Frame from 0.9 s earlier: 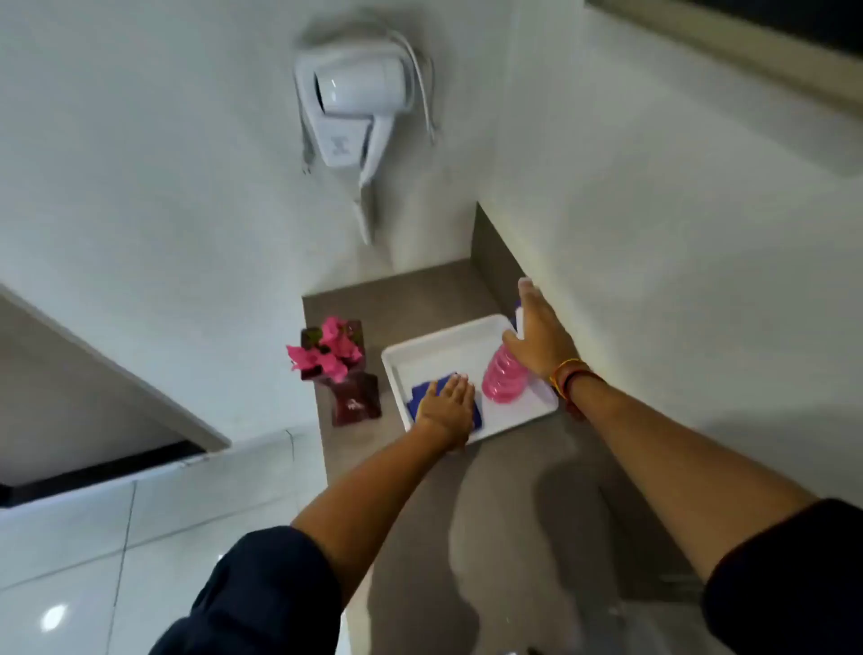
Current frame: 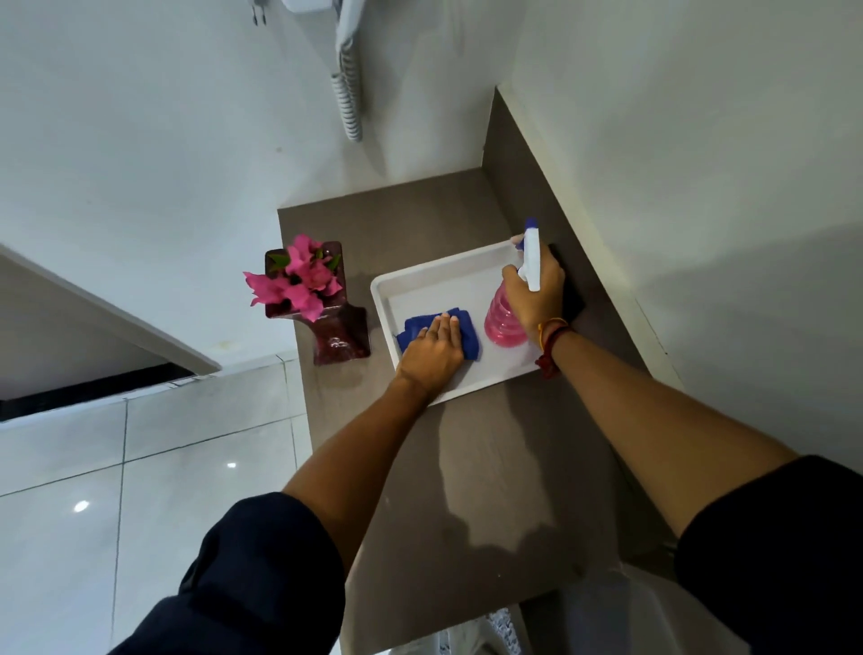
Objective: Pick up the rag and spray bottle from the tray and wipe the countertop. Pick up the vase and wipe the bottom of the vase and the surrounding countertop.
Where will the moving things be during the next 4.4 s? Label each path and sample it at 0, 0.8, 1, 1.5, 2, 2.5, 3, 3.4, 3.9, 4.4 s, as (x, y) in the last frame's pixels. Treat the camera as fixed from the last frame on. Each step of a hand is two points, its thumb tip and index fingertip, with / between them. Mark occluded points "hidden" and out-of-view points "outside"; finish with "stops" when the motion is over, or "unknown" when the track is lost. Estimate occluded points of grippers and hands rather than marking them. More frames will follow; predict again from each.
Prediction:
blue rag: (437, 334) (324, 422) (315, 429) (335, 404) (370, 371) (367, 377) (368, 409) (288, 357) (360, 332) (331, 363)
pink spray bottle: (512, 305) (408, 478) (399, 490) (425, 412) (512, 312) (515, 330) stops
dark red vase with pink flowers: (321, 305) (321, 305) (321, 305) (321, 305) (321, 305) (321, 305) (321, 305) (338, 320) (331, 317) (330, 310)
left hand: (448, 350)/(452, 313) (308, 465)/(303, 424) (297, 475)/(289, 434) (318, 424)/(319, 380) (348, 398)/(354, 354) (354, 389)/(347, 365) (366, 391)/(354, 386) (297, 368)/(308, 363) (373, 351)/(327, 335) (355, 360)/(310, 340)
right hand: (507, 270)/(522, 249) (362, 410)/(364, 417) (354, 435)/(353, 445) (397, 349)/(396, 353) (496, 262)/(505, 260) (489, 350)/(523, 335) (347, 303)/(352, 237) (344, 322)/(353, 253) (343, 322)/(347, 258) (342, 325)/(348, 263)

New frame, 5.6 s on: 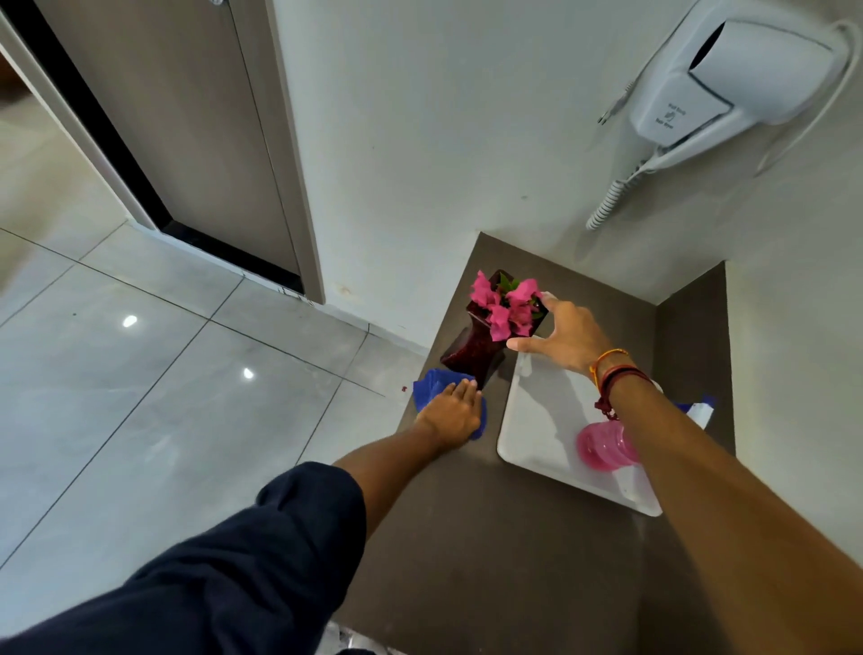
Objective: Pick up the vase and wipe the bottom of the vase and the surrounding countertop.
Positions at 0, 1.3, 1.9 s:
blue rag: (445, 398) (471, 353) (463, 399)
left hand: (470, 401)/(472, 375) (487, 375)/(470, 339) (464, 410)/(471, 389)

